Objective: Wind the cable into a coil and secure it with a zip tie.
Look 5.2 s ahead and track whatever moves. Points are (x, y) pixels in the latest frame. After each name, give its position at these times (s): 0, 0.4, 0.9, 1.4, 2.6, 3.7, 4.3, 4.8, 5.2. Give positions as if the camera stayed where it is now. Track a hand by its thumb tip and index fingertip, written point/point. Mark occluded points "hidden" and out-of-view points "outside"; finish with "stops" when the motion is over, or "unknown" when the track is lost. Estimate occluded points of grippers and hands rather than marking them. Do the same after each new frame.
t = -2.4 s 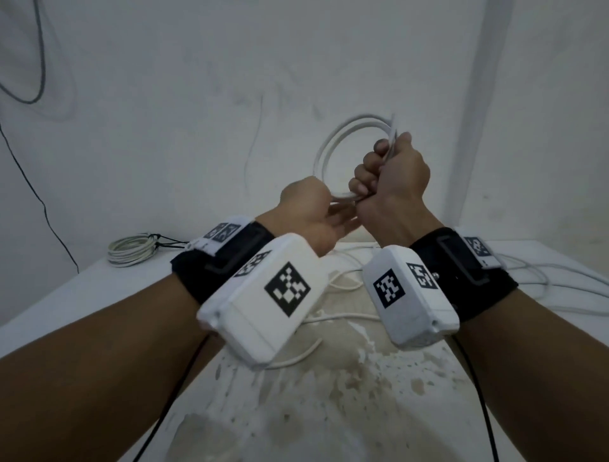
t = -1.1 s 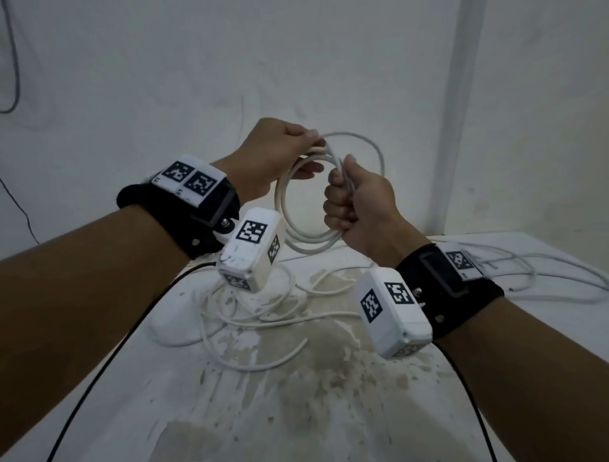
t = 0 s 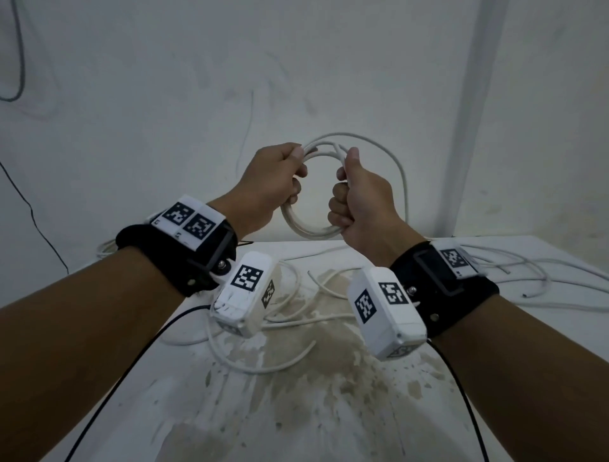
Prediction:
white cable: (319, 189) (313, 191) (315, 203) (311, 208) (301, 209) (303, 184) (337, 173) (348, 179) (331, 188)
left hand: (296, 150)/(310, 164) (307, 147)/(325, 153) (311, 152)/(326, 169) (324, 146)/(326, 166) (302, 139)/(300, 171) (259, 151)/(279, 165) (291, 199)/(303, 196) (301, 164)/(309, 155) (302, 149)/(319, 154)
right hand: (355, 151)/(339, 177) (351, 148)/(341, 181) (347, 179)/(343, 185) (361, 157)/(327, 171) (324, 150)/(315, 181) (344, 154)/(326, 176) (389, 147)/(370, 168) (399, 146)/(383, 174) (375, 153)/(363, 182)

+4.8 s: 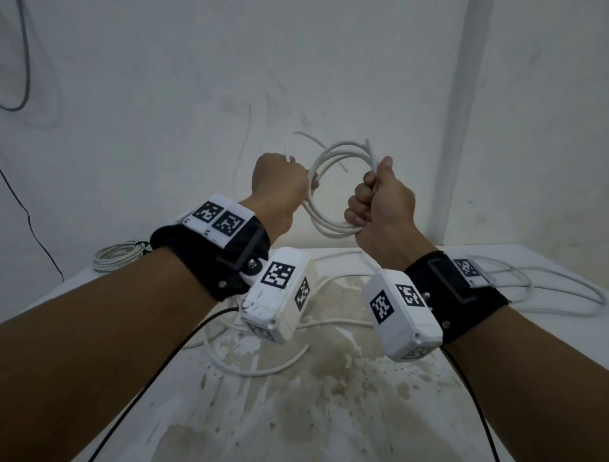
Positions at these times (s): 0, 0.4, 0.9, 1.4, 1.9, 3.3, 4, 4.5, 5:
white cable: (340, 189) (324, 198) (302, 204) (289, 209) (287, 202) (293, 241) (306, 245) (294, 246) (367, 262)
left hand: (296, 174)/(303, 166) (297, 161)/(313, 166) (285, 160)/(304, 172) (281, 153)/(290, 165) (260, 151)/(272, 161) (296, 210)/(289, 207) (300, 209)/(300, 213) (288, 207)/(290, 211) (368, 217)/(366, 222)
right hand: (386, 159)/(372, 184) (365, 165)/(354, 192) (331, 161)/(328, 191) (341, 168)/(303, 183) (342, 183)/(340, 185) (304, 198)/(299, 223) (309, 203)/(304, 224) (308, 204)/(301, 222) (440, 265)/(442, 279)

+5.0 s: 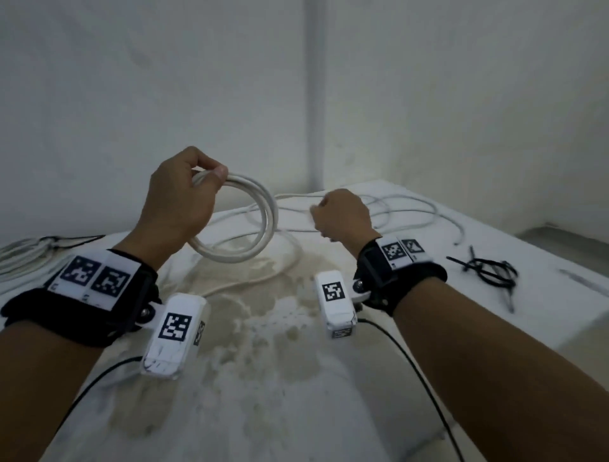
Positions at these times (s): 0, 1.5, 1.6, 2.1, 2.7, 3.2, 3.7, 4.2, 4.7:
white cable: (234, 217) (305, 235) (305, 234) (298, 237) (284, 244) (252, 242) (244, 247) (179, 223) (174, 221)
black zip tie: (487, 271) (430, 249) (420, 240) (391, 280) (363, 275) (363, 275) (313, 278) (174, 188) (176, 202)
left hand: (224, 165)/(223, 172) (306, 177)/(300, 184) (306, 176)/(301, 185) (298, 179)/(294, 188) (281, 187)/(277, 196) (244, 187)/(242, 196) (231, 198)/(232, 206) (170, 171)/(168, 180) (162, 170)/(172, 181)
right hand: (312, 206)/(317, 219) (422, 220)/(436, 228) (412, 215)/(425, 232) (396, 258)/(411, 261) (367, 267)/(360, 262) (347, 266)/(328, 269) (329, 272)/(337, 269) (178, 168)/(182, 159) (171, 172)/(172, 156)

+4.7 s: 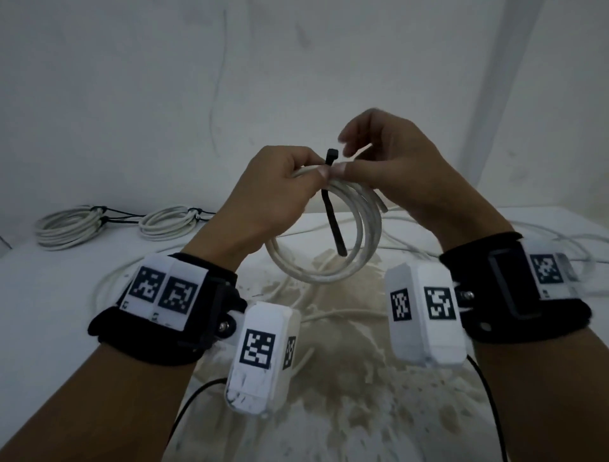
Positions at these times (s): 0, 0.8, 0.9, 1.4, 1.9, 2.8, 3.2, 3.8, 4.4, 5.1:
white cable: (324, 227) (326, 248) (325, 249) (305, 232) (297, 232) (296, 233) (326, 234) (341, 238) (345, 243) (349, 245)
black zip tie: (330, 205) (335, 159) (334, 166) (310, 178) (298, 181) (323, 187) (343, 178) (349, 151) (358, 177) (344, 161)
left hand: (326, 165)/(334, 179) (322, 189)/(331, 207) (326, 190)/(334, 211) (301, 171)/(312, 181) (293, 172)/(302, 183) (313, 168)/(318, 185) (337, 173)/(341, 187) (330, 168)/(345, 185) (350, 183)/(357, 196) (333, 175)/(336, 178)
right hand: (337, 169)/(340, 149) (323, 152)/(369, 117) (329, 154)/(349, 170) (320, 149)/(326, 145) (318, 170)/(296, 159) (316, 157)/(316, 159) (341, 151)/(343, 154) (345, 128)/(348, 144) (357, 161)/(361, 175) (335, 167)/(332, 162)

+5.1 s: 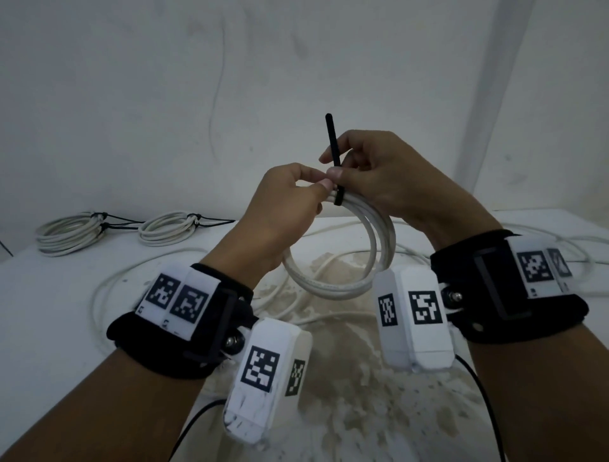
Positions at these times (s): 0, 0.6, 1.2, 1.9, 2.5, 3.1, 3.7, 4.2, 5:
white cable: (340, 243) (343, 247) (340, 257) (259, 208) (111, 185) (153, 217) (155, 218) (155, 218) hidden
black zip tie: (336, 162) (350, 173) (350, 189) (301, 144) (182, 150) (200, 191) (213, 218) stops
white cable: (285, 303) (285, 303) (285, 303) (285, 303) (285, 303) (285, 303) (285, 303) (287, 285) (264, 248)
left hand: (326, 176)/(329, 179) (339, 188)/(353, 199) (339, 201)/(347, 222) (237, 146)/(253, 161) (93, 190)/(105, 194) (105, 227)/(108, 232) (171, 276)/(155, 296) (244, 328)/(248, 294) (219, 166)/(226, 184)
right hand: (328, 168)/(324, 164) (344, 159)/(345, 179) (345, 183)/(346, 201) (277, 130)/(278, 158) (153, 159)/(145, 166) (181, 214)/(187, 218) (248, 248)/(261, 251) (290, 288)/(303, 273) (331, 270)/(349, 269)

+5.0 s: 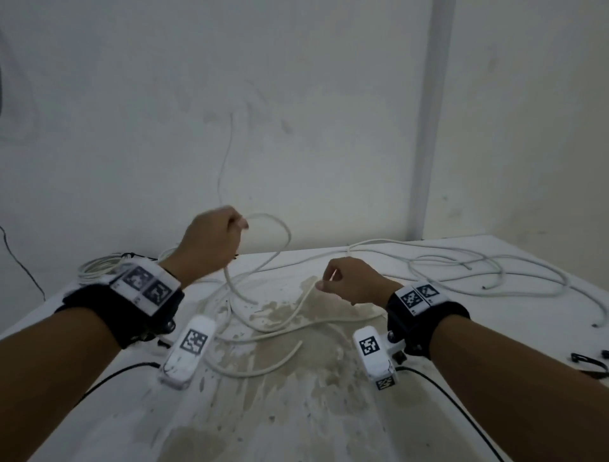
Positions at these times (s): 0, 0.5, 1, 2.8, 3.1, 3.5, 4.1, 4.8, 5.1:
white cable: (262, 276) (224, 196) (210, 225) (251, 274) (269, 285) (262, 296) (239, 287) (243, 273) (263, 273)
left hand: (240, 218)/(244, 229) (185, 134)/(199, 130) (175, 119)/(189, 108) (281, 243)/(276, 259) (290, 243)/(280, 254) (295, 261)/(288, 265) (242, 226)/(231, 232) (213, 201)/(226, 188) (219, 181)/(217, 183)
right hand: (315, 285)/(328, 284) (235, 306)/(237, 297) (213, 343)/(220, 328) (283, 255)/(281, 205) (300, 235)/(287, 236) (306, 241)/(302, 256) (328, 255)/(321, 255) (330, 235)/(326, 235) (316, 224)/(321, 240)

